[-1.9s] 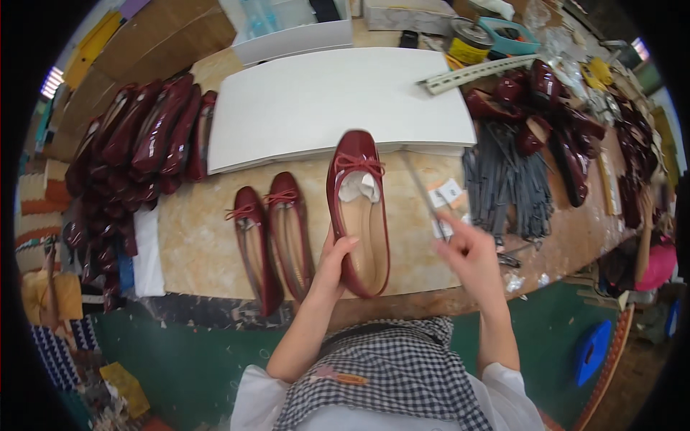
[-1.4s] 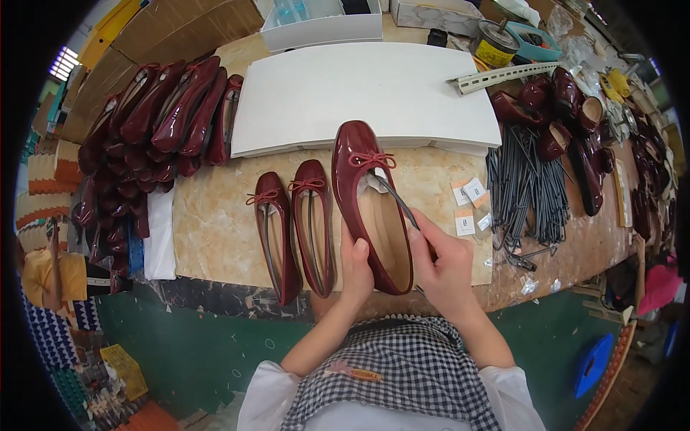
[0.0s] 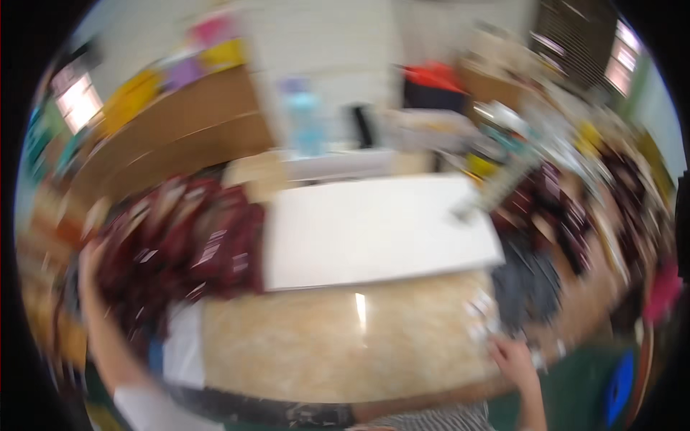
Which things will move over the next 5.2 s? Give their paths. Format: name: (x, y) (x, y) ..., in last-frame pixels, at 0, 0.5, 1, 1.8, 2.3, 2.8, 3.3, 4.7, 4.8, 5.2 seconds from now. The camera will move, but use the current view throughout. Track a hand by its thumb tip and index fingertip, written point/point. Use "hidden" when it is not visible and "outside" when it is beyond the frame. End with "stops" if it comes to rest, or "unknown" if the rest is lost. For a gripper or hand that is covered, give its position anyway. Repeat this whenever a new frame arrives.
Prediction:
burgundy ballet flat: hidden (569, 253) (571, 273) (410, 364) (386, 367) stops
burgundy ballet flat: hidden (570, 245) (566, 274) (400, 337) (413, 354) stops
burgundy ballet flat: hidden (586, 237) (593, 259) (544, 298) (446, 341) (453, 343) stops
white tissue paper sheet: hidden hidden hidden hidden (389, 244) (407, 256) (432, 382) (428, 312) stops
white tissue paper sheet: hidden hidden hidden hidden hidden hidden (397, 248) (397, 248) (387, 242) (453, 348)
left hand: (104, 236)/(105, 235) (285, 303)/(276, 286) (438, 357)/(445, 328) (362, 352)/(348, 322) (358, 338)/(350, 323) (418, 268)/(412, 262) (423, 353)/(418, 334) (427, 263)/(422, 234) (381, 240)/(372, 212) (465, 386)/(465, 379)
right hand: (493, 351)/(491, 340) (570, 263)/(587, 242) (559, 281)/(570, 269) (518, 326)/(527, 317) (455, 387)/(460, 378) (477, 371)/(493, 333) (445, 391)/(443, 349) (452, 326)/(451, 304) (461, 339)/(459, 319) (472, 334)/(464, 322)

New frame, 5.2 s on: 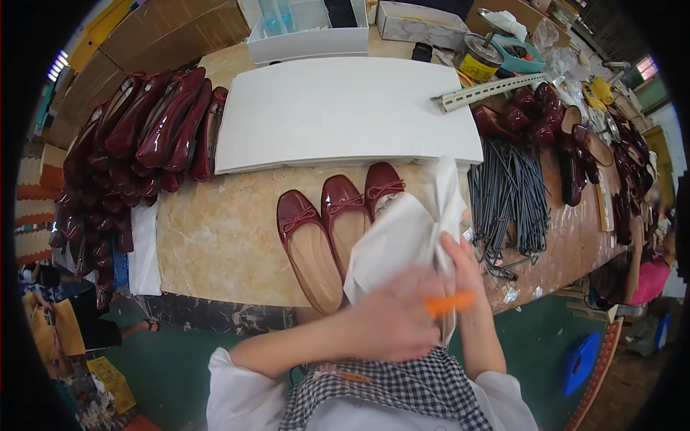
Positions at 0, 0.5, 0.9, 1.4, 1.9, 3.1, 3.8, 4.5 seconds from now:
burgundy ballet flat: (309, 251) (309, 251) (309, 251) (309, 251) (309, 251) (308, 244) (351, 228) (318, 214)
burgundy ballet flat: (345, 224) (345, 224) (336, 229) (362, 241) stops
white tissue paper sheet: (408, 246) (371, 228) (333, 231) (348, 215) stops
white tissue paper sheet: (348, 113) (348, 113) (348, 113) (351, 110) (412, 252) (297, 223) (331, 199) (319, 182)
gray plastic shoe stick: hidden hidden hidden hidden hidden hidden (506, 216) (342, 206)
left hand: (419, 302)/(420, 292) (348, 239)/(353, 238) (389, 295)/(377, 296) (352, 113)/(339, 88) (414, 295)/(418, 280) (350, 298)/(340, 295) (300, 240)/(346, 230) (284, 238)/(311, 213)
right hand: (439, 237)/(433, 224) (373, 252)/(368, 213) (342, 238)/(337, 219) (369, 230)/(370, 202) (419, 238)/(401, 228) (303, 221)/(302, 187) (506, 224)/(508, 229) (365, 248)/(360, 229)

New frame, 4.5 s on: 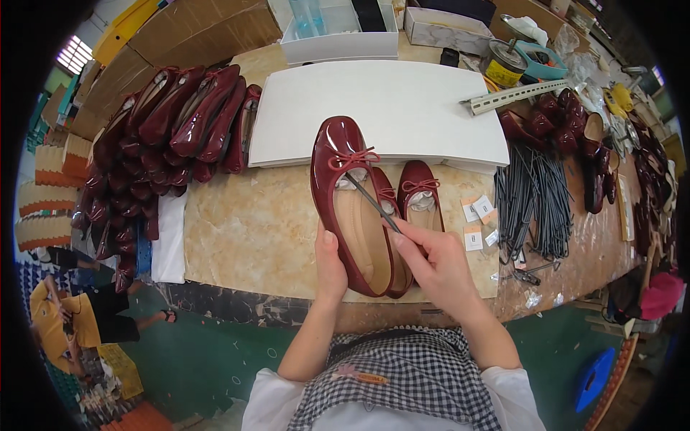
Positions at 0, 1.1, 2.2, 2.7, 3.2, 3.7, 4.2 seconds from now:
burgundy ballet flat: (351, 207) (300, 232) (300, 232) (300, 232) (300, 232) (300, 232) (269, 254)
burgundy ballet flat: (390, 232) (360, 228) (326, 239) (332, 235) (332, 235) (332, 235) (321, 243)
burgundy ballet flat: (422, 210) (422, 210) (422, 210) (407, 236) (373, 204) (376, 216) (346, 270)
white tissue paper sheet: (422, 201) (422, 201) (422, 201) (405, 204) (368, 177) hidden hidden
white tissue paper sheet: (386, 207) (375, 198) hidden hidden hidden hidden hidden
gray plastic shoe stick: (373, 203) (287, 246) (287, 246) (287, 246) (287, 246) (287, 246) hidden
gray plastic shoe stick: hidden (540, 222) hidden hidden hidden (331, 243) hidden
gray plastic shoe stick: hidden hidden hidden (542, 219) (404, 222) (386, 216) hidden
left hand: (317, 229)/(344, 208) (338, 242)/(362, 236) (322, 243)/(308, 219) (375, 234)/(382, 220) (339, 218)/(358, 209) (365, 247)/(375, 233) (350, 257)/(325, 220)
right hand: (397, 240)/(392, 222) (539, 234)/(543, 236) (485, 232)/(491, 222) (539, 231)/(537, 236) (426, 262)/(423, 236) (400, 248)/(399, 224) (434, 248)/(428, 236)

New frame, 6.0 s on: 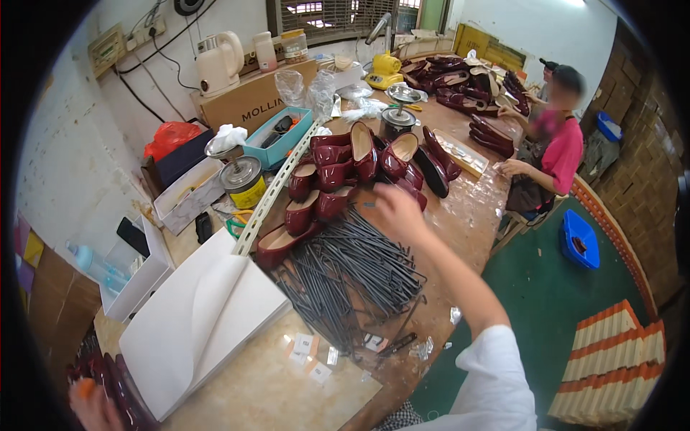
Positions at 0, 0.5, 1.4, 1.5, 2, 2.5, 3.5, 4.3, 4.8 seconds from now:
burgundy ballet flat: (364, 164) (367, 170) outside outside outside outside stops
burgundy ballet flat: (363, 147) (372, 150) outside (262, 427) (263, 417) stops
burgundy ballet flat: (285, 237) (285, 237) (285, 237) (284, 241) (351, 253) (302, 393) (286, 389) (295, 393) (296, 393)
burgundy ballet flat: (287, 250) (287, 250) (287, 250) (284, 254) (351, 271) (330, 236) stops
white tissue paper sheet: (189, 323) (189, 323) (189, 323) (189, 323) (189, 323) (189, 323) (298, 409) (275, 392) (275, 392)
bunch of gray plastic sticks: hidden hidden hidden hidden hidden hidden hidden (291, 262) (292, 248)
left hand: (107, 396)/(98, 384) (193, 399)/(186, 384) outside outside outside/(252, 430) (185, 333)/(171, 324) (352, 427)/(342, 425) (357, 427)/(341, 430) (358, 427)/(343, 430)
right hand: (380, 202)/(379, 186) (365, 177)/(376, 167) (265, 346)/(244, 331) (273, 252)/(267, 230) (374, 275)/(372, 278) (338, 423)/(330, 406) (308, 401)/(299, 393) (297, 293)/(295, 288) (288, 262)/(303, 249)

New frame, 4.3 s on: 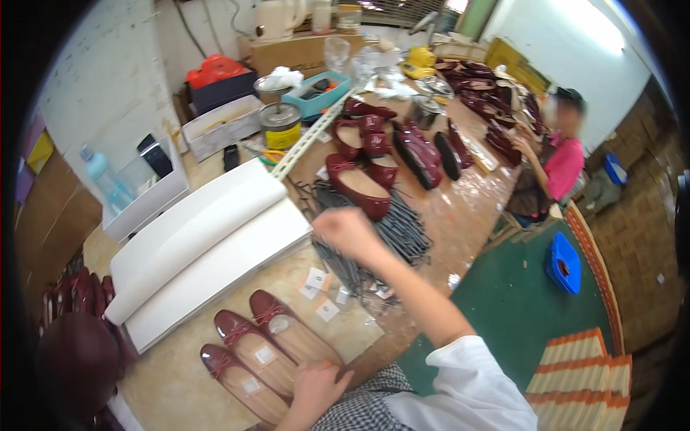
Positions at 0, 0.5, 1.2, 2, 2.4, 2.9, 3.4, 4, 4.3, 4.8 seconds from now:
burgundy ballet flat: (259, 353) (259, 353) (259, 353) (259, 353) (259, 353) (259, 353) (259, 353) (256, 353) (240, 359) (216, 377)
bunch of gray plastic sticks: (318, 199) (311, 194) (370, 172) (352, 219) (341, 237) hidden hidden hidden hidden hidden
white tissue paper sheet: (199, 237) (199, 237) (199, 237) (199, 237) (208, 249) (306, 343) (271, 368) (256, 341) (244, 342) (241, 341)
left hand: (352, 376)/(334, 379) (353, 376)/(336, 379) (353, 369)/(335, 373) (206, 258)/(190, 229) (219, 256)/(203, 235) (323, 368)/(310, 356) (243, 351)/(239, 333) (326, 370)/(302, 365) (294, 382)/(269, 357) (250, 382)/(284, 333)
right hand: (318, 229)/(316, 224) (304, 208)/(319, 200) (353, 186)/(355, 172) (366, 241)/(360, 240) (362, 308)/(363, 254) (320, 312)/(307, 294) (284, 370)/(250, 343) (261, 342)/(247, 326) (251, 341)/(234, 309) (292, 381)/(281, 371)

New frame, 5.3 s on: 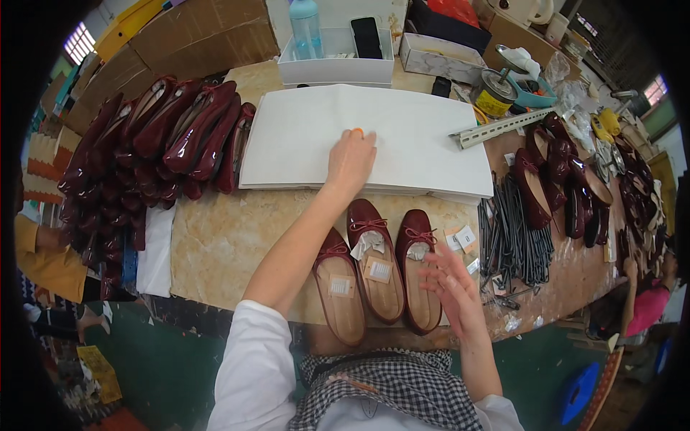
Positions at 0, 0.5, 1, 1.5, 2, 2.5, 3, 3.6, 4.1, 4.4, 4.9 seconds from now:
burgundy ballet flat: (339, 287) (339, 287) (339, 287) (338, 271) (339, 270) (361, 253) (345, 233) (340, 241) (299, 260) (273, 253) (273, 253)
burgundy ballet flat: (375, 261) (375, 261) (375, 261) (375, 261) (375, 261) (375, 261) (375, 261) (375, 261) (375, 261) (416, 261) (384, 255)
white tissue paper sheet: (369, 244) (369, 244) (369, 244) (369, 244) (369, 244) (369, 244) (369, 244) (369, 244) (369, 244) (383, 236) (362, 225)
white tissue paper sheet: (364, 138) (384, 149) (352, 289) (334, 269) (333, 262) (358, 230) (342, 208) (333, 216) (301, 232) (278, 236) (278, 236)
gray plastic shoe stick: hidden hidden hidden hidden hidden (519, 221) (484, 228) (361, 239) (308, 265) (269, 257) (269, 257)
gray plastic shoe stick: hidden hidden hidden hidden hidden hidden hidden hidden hidden (511, 201) (484, 254)
left hand: (382, 155)/(378, 136) (398, 180)/(392, 172) (342, 272)/(334, 243) (380, 331)/(363, 306) (368, 333)/(353, 305) (321, 264)/(368, 261) (330, 249)/(351, 235) (315, 271)/(338, 239) (296, 270)/(298, 262) (366, 265)/(355, 244) (324, 257)/(367, 254)
right hand: (446, 276)/(438, 245) (471, 270)/(467, 239) (358, 318)/(355, 260) (343, 267)/(328, 247) (344, 250)/(344, 216) (515, 229)/(523, 228) (475, 248)/(485, 235) (374, 278)/(375, 250) (455, 258)/(455, 241) (508, 213)/(515, 201) (482, 276)/(479, 273)

